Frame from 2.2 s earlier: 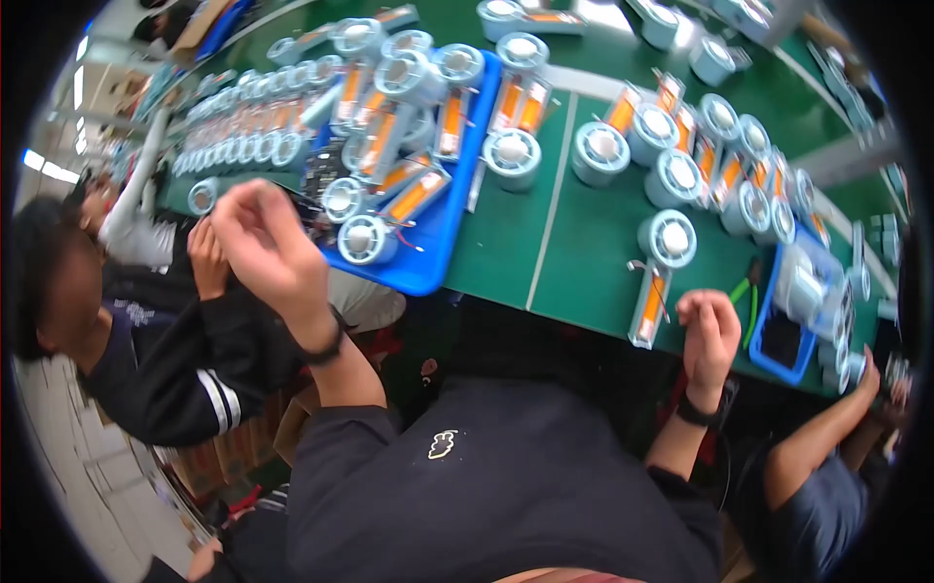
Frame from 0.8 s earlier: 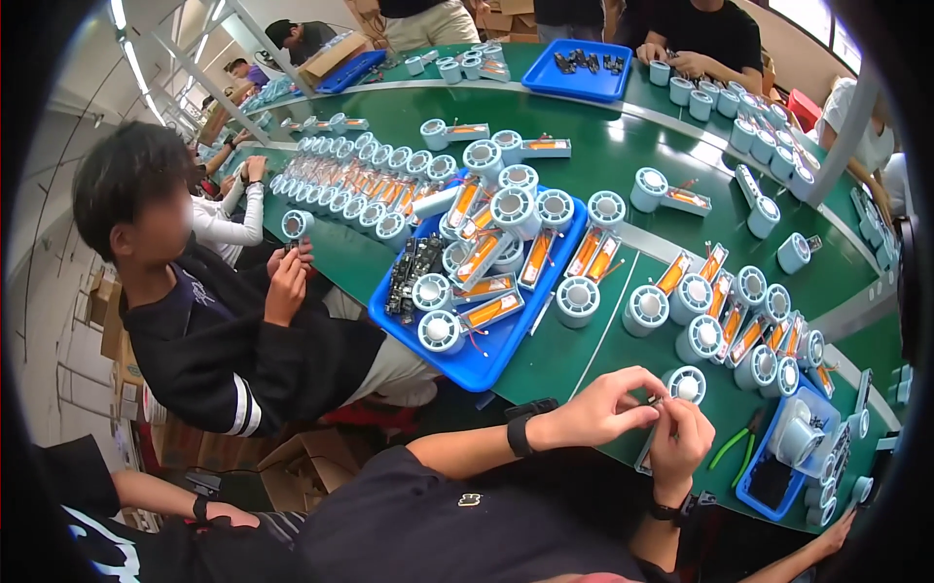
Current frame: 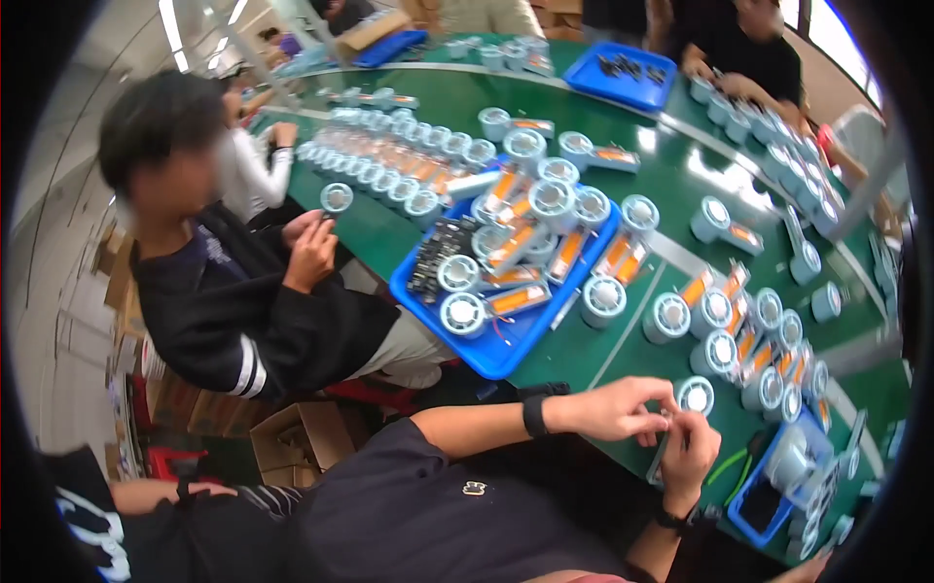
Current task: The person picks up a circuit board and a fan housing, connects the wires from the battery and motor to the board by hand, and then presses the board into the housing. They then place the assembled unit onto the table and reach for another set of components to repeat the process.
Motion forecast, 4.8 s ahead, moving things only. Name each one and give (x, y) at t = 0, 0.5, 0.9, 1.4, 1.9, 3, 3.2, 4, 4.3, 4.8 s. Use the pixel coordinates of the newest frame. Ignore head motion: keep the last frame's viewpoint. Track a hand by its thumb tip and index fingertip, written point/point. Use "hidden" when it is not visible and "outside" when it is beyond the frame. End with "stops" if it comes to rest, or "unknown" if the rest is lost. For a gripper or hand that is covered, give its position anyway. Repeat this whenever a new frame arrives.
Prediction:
small black circuit board: (664, 414) (651, 419) (653, 419) (646, 425) (640, 391) (658, 407) (658, 412) (650, 390) (656, 418) (654, 416)
left hand: (664, 422)/(670, 414) (647, 430)/(663, 415) (650, 434)/(661, 418) (643, 440)/(656, 427) (638, 407)/(657, 390) (658, 425)/(678, 403) (658, 428)/(675, 408) (657, 407)/(669, 381) (650, 418)/(671, 398) (649, 433)/(674, 409)
right hand: (673, 417)/(675, 420) (653, 418)/(668, 424) (650, 421)/(673, 423) (652, 424)/(679, 421) (677, 445)/(683, 445) (676, 418)/(679, 407) (671, 424)/(672, 415) (664, 427)/(669, 419) (673, 424)/(681, 417) (663, 425)/(671, 415)

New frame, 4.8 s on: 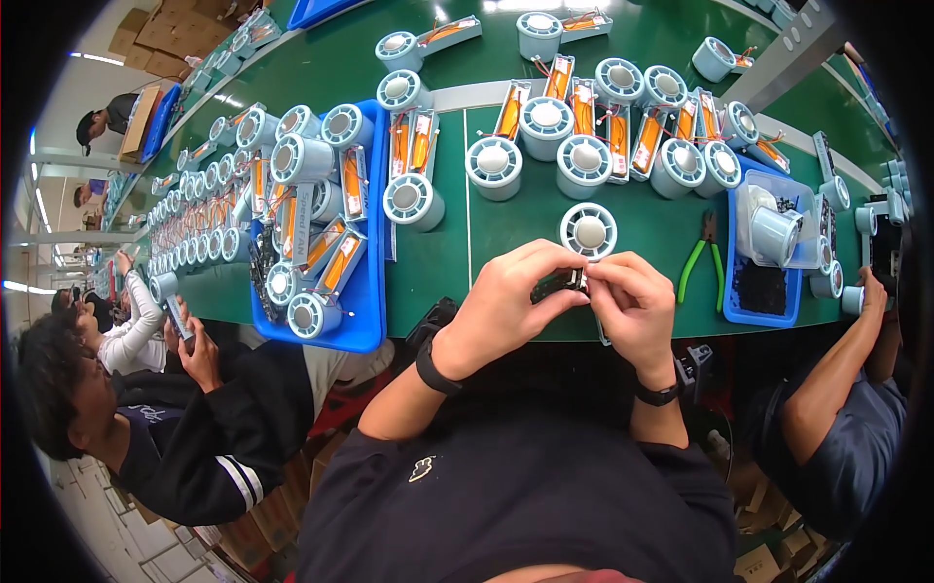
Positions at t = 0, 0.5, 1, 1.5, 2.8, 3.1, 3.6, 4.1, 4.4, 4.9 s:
light blue handheld fan housing: (590, 240) (590, 240) (590, 240) (590, 240) (611, 283) (608, 287) (595, 263) (597, 262) (597, 249) (586, 261)
small black circuit board: (566, 280) (594, 277) (589, 289) (541, 302) (628, 283) (621, 295) (623, 289) (621, 276) (621, 279) (614, 289)
left hand: (574, 300)/(583, 260) (581, 306)/(584, 266) (577, 303)/(582, 270) (580, 305)/(589, 278) (620, 277)/(621, 269) (609, 267)/(608, 259) (590, 276)/(600, 263) (597, 278)/(609, 260) (607, 270)/(609, 258) (595, 290)/(596, 267)
right hand: (588, 280)/(588, 266) (585, 281)/(590, 275) (585, 282)/(593, 278) (590, 284)/(605, 285) (644, 276)/(643, 258) (641, 284)/(633, 257) stops

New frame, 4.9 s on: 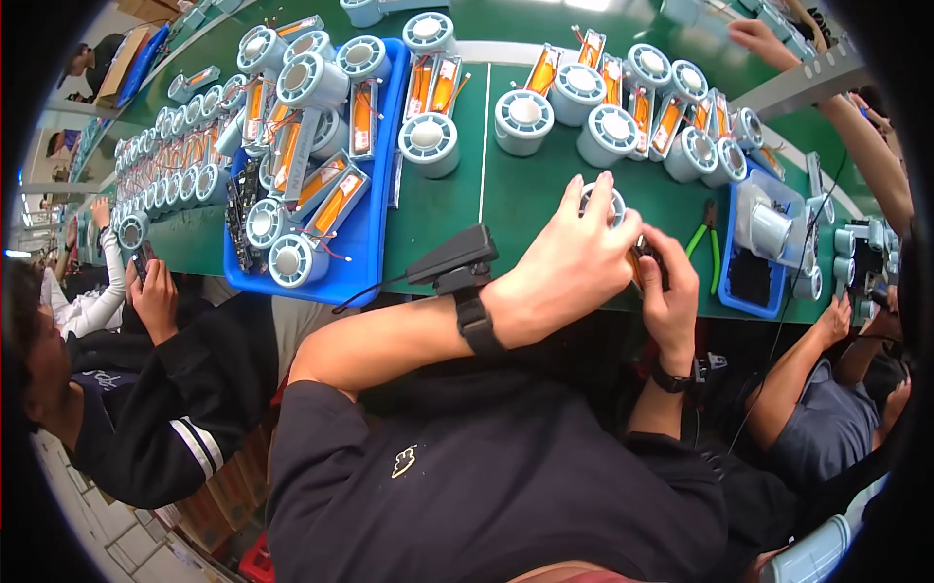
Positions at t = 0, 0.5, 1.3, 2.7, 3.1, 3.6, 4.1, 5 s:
light blue handheld fan housing: (616, 222) (616, 228) (714, 180) (694, 13) stops
small black circuit board: (645, 251) (640, 253) hidden (720, 26) stops
light blue handheld fan housing: (372, 7) (372, 7) (372, 7) (504, 46) (490, 77) stops
light blue handheld fan housing: (286, 32) (286, 32) (286, 32) (286, 32) outside (650, 222) (626, 237) (626, 237)
left hand: (603, 257)/(606, 235) (599, 246)/(603, 237) (649, 146)/(649, 147) (498, 51)/(477, 14) (414, 11)/outside (647, 261)/(646, 253) (365, 137)/(361, 134) (229, 207)/(223, 219)
right hand: (641, 256)/(643, 228) (631, 258)/(635, 229) (687, 265)/(661, 237) (659, 262)/(645, 250) (661, 266)/(647, 253) (682, 263)/(674, 239) (674, 268)/(660, 254) (662, 272)/(650, 264)

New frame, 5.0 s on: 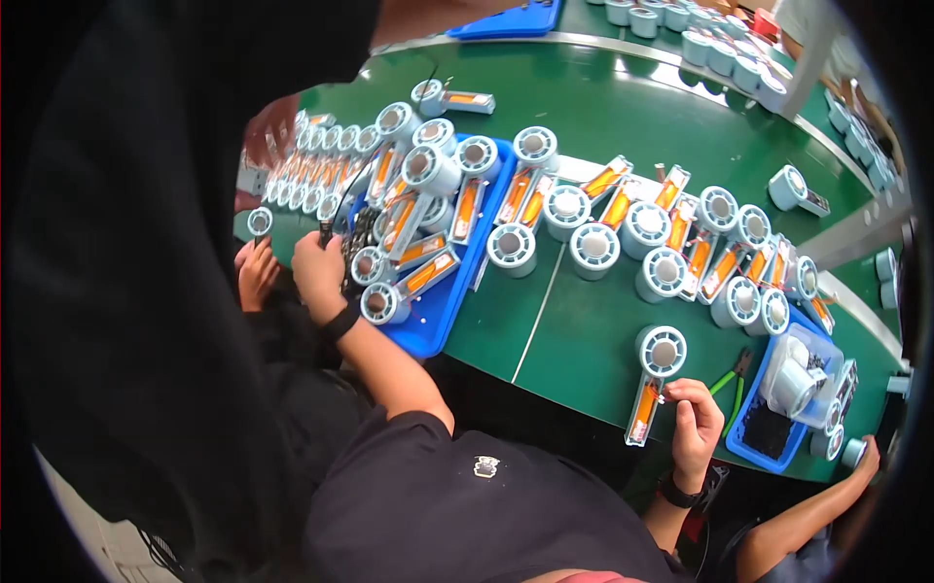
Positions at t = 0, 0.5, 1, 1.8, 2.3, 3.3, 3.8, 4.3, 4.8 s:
small black circuit board: (325, 236) (603, 325) (630, 381) (650, 377) (631, 377) (628, 380) (636, 377) (625, 386) (616, 377)
left hand: (344, 231)/(335, 237) (600, 341)/(621, 321) (634, 383)/(661, 365) (638, 380)/(668, 362) (641, 388)/(661, 367) (640, 401)/(655, 372) (643, 404)/(658, 372) (635, 413)/(650, 384) (626, 403)/(648, 367)
right hand: (682, 401)/(674, 391) (667, 408)/(678, 382) (649, 392)/(656, 383) (647, 382)/(661, 375) (651, 380)/(661, 375) (644, 383)/(655, 379) (650, 378)/(664, 370) (639, 387)/(672, 382) (651, 415)/(669, 402)

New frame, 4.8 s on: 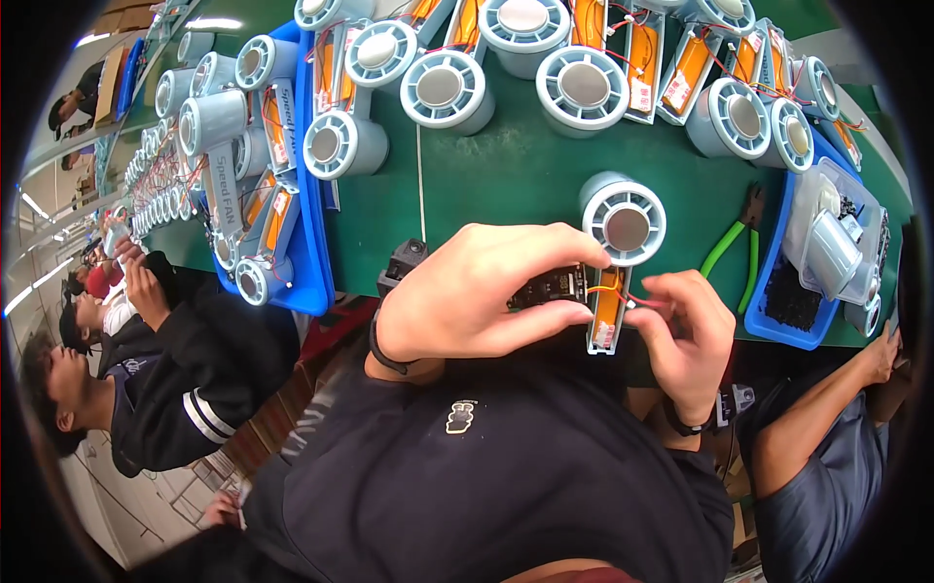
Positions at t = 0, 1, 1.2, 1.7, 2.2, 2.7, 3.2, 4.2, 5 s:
small black circuit board: (552, 287) (574, 265) (575, 259) (591, 257) (571, 251) (551, 246) (569, 213) (552, 202) (672, 245)
left hand: (578, 321)/(599, 262) (577, 303)/(593, 258) (581, 296)/(594, 254) (587, 283)/(597, 250) (606, 282)/(622, 258) (554, 270)/(579, 242) (563, 300)/(595, 277) (574, 284)/(602, 272) (629, 272)/(640, 269)
right hand: (628, 311)/(651, 290) (600, 273)/(602, 266) (604, 270)/(608, 263) (615, 265)/(612, 258) (609, 274)/(621, 259) (617, 277)/(623, 266) (607, 281)/(607, 271) (649, 298)/(647, 274) (660, 274)/(677, 267)

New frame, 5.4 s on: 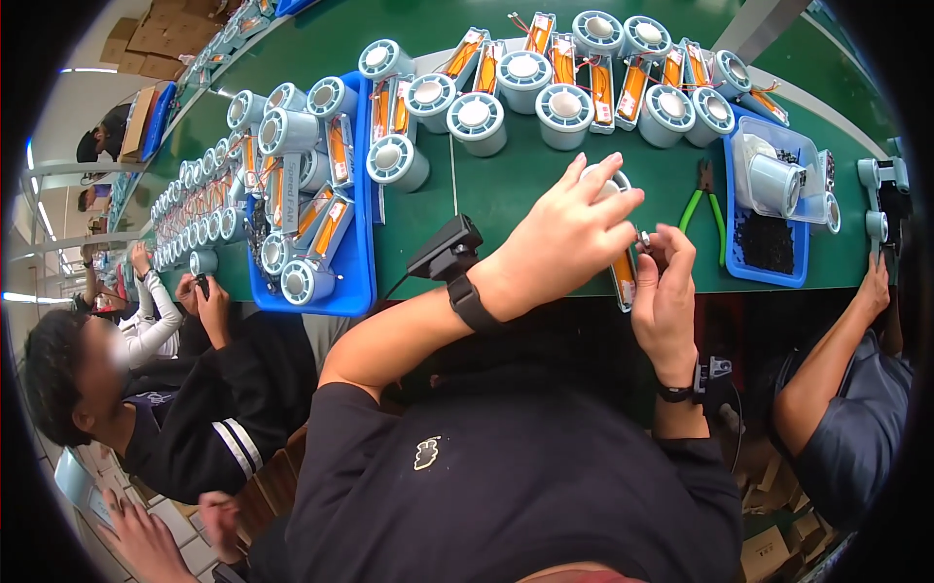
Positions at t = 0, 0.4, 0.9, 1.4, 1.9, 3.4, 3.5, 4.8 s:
light blue handheld fan housing: (616, 219) (613, 213) (613, 213) (620, 209) outside outside stops
small black circuit board: (645, 243) (647, 259) (637, 255) (649, 257) (503, 2) outside stops
left hand: (612, 239)/(611, 232) (599, 240)/(604, 228) (600, 238)/(598, 231) (604, 235)/(601, 227) (459, 3)/outside (285, 201)/(278, 203) (247, 216)/(244, 226) (568, 215)/(572, 164)
right hand: (641, 256)/(654, 232) (640, 260)/(648, 233) (628, 250)/(636, 225) (646, 262)/(639, 231) (660, 249)/(645, 231) (676, 243)/(666, 225) (674, 241)/(663, 224) (600, 224)/(603, 207)

